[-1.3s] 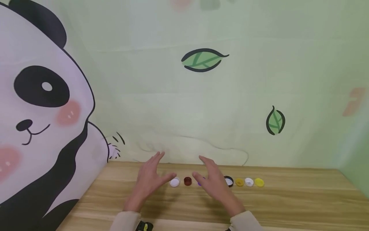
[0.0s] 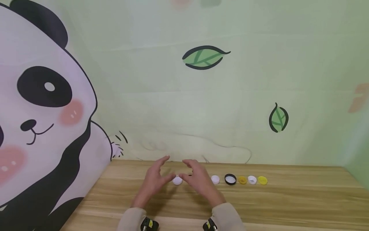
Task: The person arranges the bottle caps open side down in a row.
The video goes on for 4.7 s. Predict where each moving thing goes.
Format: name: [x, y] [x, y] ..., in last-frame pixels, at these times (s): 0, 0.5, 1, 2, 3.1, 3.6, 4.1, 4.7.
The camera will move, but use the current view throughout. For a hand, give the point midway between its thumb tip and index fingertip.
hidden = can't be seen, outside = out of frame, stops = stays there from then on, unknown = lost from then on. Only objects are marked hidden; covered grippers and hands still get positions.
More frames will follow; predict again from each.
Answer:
large white bottle cap: [178, 180] [178, 180] [178, 180] [178, 179] [177, 174] [174, 174] stops
left hand: [171, 161] [172, 165] [173, 169] [174, 174] [174, 170] [172, 169] stops
right hand: [179, 163] [179, 166] [179, 168] [178, 174] [178, 170] stops

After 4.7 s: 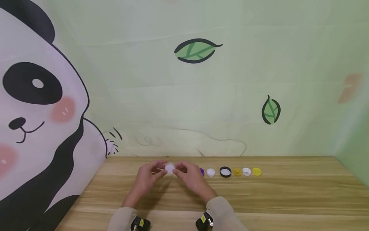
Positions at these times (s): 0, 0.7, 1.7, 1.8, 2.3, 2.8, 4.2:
large white bottle cap: [170, 169] [169, 170] [166, 180] [166, 180] [165, 183] [164, 185] [164, 188]
left hand: [167, 162] [168, 166] [165, 176] [165, 177] [166, 179] [164, 181] [167, 170]
right hand: [172, 165] [171, 166] [166, 177] [166, 177] [165, 180] [165, 182] [172, 170]

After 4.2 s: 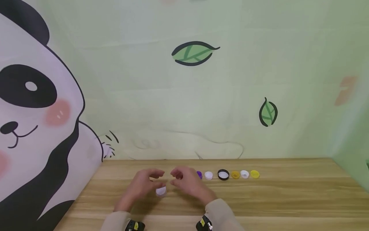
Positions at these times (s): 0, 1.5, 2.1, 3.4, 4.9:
left hand: [165, 173] [180, 166] [180, 171] [179, 168] [179, 171]
right hand: [170, 174] [183, 170] [182, 173] [181, 168] [179, 172]

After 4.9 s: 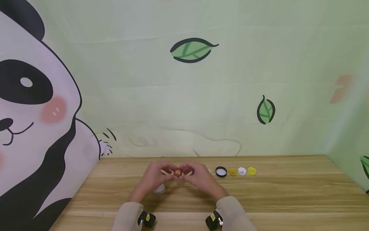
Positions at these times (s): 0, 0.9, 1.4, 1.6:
dark red bottle cap: [178, 173] [175, 181] [174, 183] [174, 184]
left hand: [177, 169] [174, 176] [173, 180] [173, 181]
right hand: [177, 169] [175, 177] [175, 180] [175, 181]

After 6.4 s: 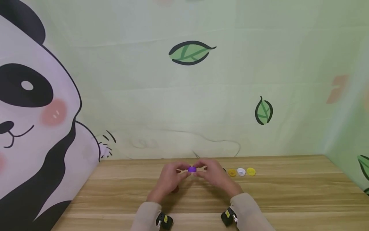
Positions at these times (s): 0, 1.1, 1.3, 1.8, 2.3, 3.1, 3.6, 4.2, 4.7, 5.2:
purple bottle cap: [192, 169] [191, 171] [191, 171] [191, 173] [189, 179] [188, 184] [188, 186] stops
left hand: [189, 165] [190, 167] [189, 168] [189, 169] [187, 176] [186, 180] [187, 182] [186, 182] [187, 181] [188, 169]
right hand: [190, 166] [190, 165] [189, 167] [189, 169] [188, 175] [188, 180] [188, 181] [188, 181] [188, 180] [190, 172]

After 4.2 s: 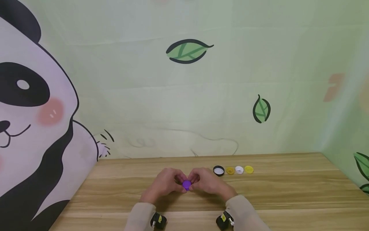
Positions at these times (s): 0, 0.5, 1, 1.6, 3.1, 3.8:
left hand: [185, 181] [185, 180] [186, 168] [191, 164] [199, 168] [197, 165]
right hand: [186, 180] [186, 179] [188, 170] [197, 165] [201, 168] [199, 165]

